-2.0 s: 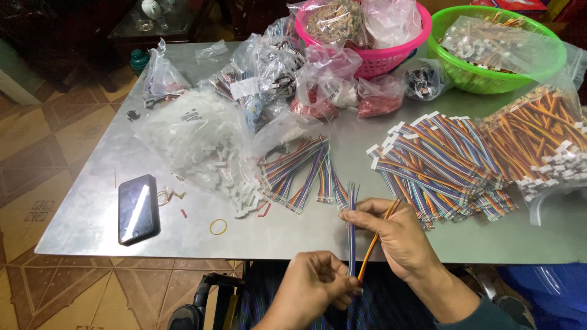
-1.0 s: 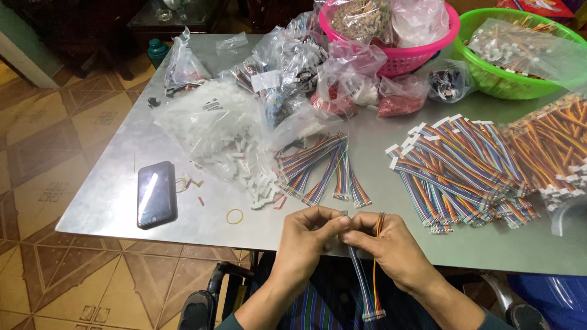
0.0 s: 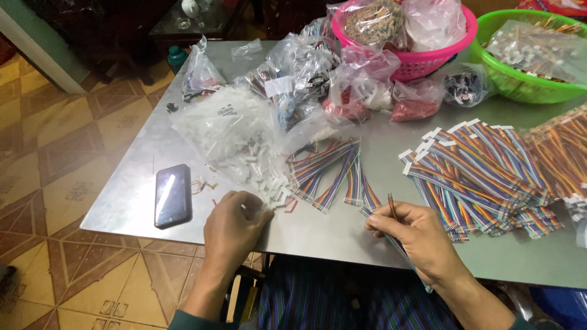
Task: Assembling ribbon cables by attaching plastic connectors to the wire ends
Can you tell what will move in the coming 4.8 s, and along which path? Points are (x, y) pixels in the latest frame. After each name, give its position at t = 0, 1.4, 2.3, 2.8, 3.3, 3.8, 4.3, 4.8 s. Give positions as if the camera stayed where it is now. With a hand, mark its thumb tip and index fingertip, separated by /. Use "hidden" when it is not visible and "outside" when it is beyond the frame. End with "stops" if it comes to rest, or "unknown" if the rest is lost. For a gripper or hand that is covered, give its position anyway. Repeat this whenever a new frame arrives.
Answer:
rainbow ribbon cable: (396, 240) (383, 218) (383, 216) (389, 223) (382, 215) (380, 214) (378, 216) (383, 221)
left hand: (269, 214)/(260, 211) (352, 203)/(355, 198) (357, 219)/(357, 201) (358, 217)/(358, 202) (357, 216)/(358, 202) (361, 217)/(356, 203) (363, 218)/(358, 204) (359, 215)/(360, 204)

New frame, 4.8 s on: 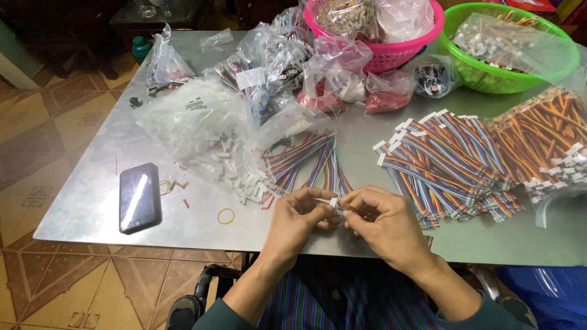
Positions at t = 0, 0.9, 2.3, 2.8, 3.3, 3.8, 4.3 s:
rainbow ribbon cable: (360, 213) (359, 208) (352, 206) (354, 205) (368, 229) (353, 206) (350, 205)
right hand: (345, 214)/(347, 222) (344, 209)/(343, 211) (338, 217)/(342, 218) (340, 209)/(343, 210) (342, 206)/(340, 204) (342, 208)/(341, 204) (337, 209)/(338, 212)

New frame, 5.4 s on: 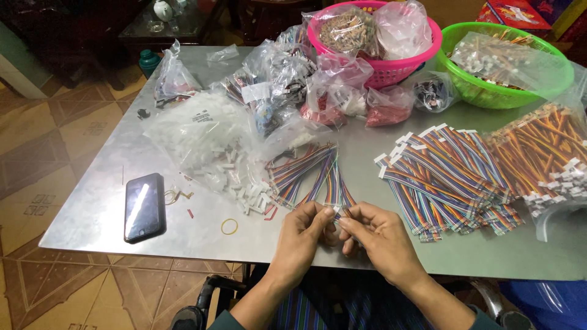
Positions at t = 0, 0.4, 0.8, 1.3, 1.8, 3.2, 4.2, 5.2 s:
rainbow ribbon cable: (347, 218) (350, 220) (363, 246) (341, 206) (349, 213) (369, 258) stops
white plastic connector: (334, 209) (337, 208) (340, 200) (336, 149) (346, 160) (324, 232) (329, 219) (333, 215)
left hand: (332, 209)/(332, 224) (334, 207)/(334, 224) (333, 206)/(338, 215) (355, 246)/(344, 256) (360, 258)/(354, 264) (333, 226)/(333, 220) (328, 213)/(331, 209) (336, 220)/(333, 210)
right hand: (340, 220)/(342, 230) (335, 224)/(337, 230) (336, 216)/(340, 221) (345, 228)/(350, 237) (351, 221)/(351, 223) (348, 215)/(347, 218) (343, 222)/(343, 228) (343, 223)/(340, 226)

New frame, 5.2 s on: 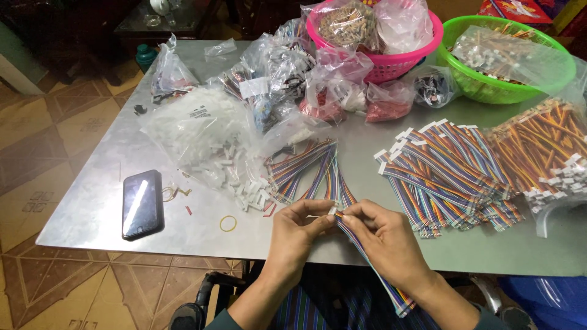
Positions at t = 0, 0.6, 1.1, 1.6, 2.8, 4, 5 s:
rainbow ribbon cable: (343, 185) (343, 185) (343, 183) (366, 156) (337, 191) (361, 215) (355, 258)
left hand: (336, 217)/(332, 206) (338, 220)/(336, 209) (325, 212)/(319, 195) (347, 222)/(332, 186) (337, 231)/(334, 237) (356, 255)/(346, 259) (343, 219)/(338, 221)
right hand: (342, 220)/(340, 222) (343, 232)/(342, 229) (345, 208)/(360, 190) (381, 165)/(376, 171) (337, 225)/(341, 231) (351, 211)/(357, 218) (333, 231)/(336, 236)

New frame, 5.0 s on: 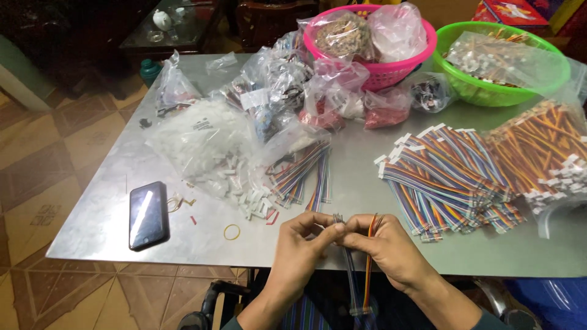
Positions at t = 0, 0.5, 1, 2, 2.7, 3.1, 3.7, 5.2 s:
rainbow ribbon cable: (356, 264) (357, 265) (358, 266) (380, 279) (371, 245) (373, 245) (378, 243) (360, 223)
left hand: (344, 226)/(339, 228) (340, 224)/(338, 231) (343, 227)/(335, 230) (339, 234)/(333, 244) (270, 206)/(278, 208) (274, 195)/(276, 200) (286, 202)/(282, 198) (331, 210)/(333, 208)
right hand: (335, 238)/(337, 243) (334, 238)/(342, 247) (335, 240)/(338, 246) (341, 252)/(361, 257) (344, 225)/(346, 233) (346, 224)/(346, 233) (349, 221)/(353, 231) (345, 225)/(341, 227)

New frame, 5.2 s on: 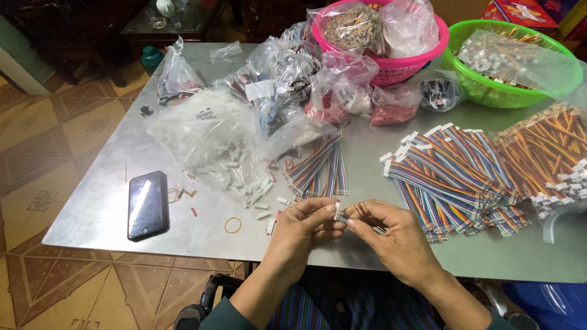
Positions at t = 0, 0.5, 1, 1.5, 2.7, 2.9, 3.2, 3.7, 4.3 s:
left hand: (335, 206)/(337, 204) (337, 210)/(338, 208) (337, 209)/(329, 207) (343, 217)/(340, 207) stops
right hand: (349, 222)/(345, 223) (350, 221)/(358, 236) (349, 222)/(350, 226) (353, 222)/(358, 234) (354, 223)/(360, 235) (355, 225)/(362, 234) (354, 220)/(370, 232) (351, 217)/(353, 228) (350, 217)/(355, 232)

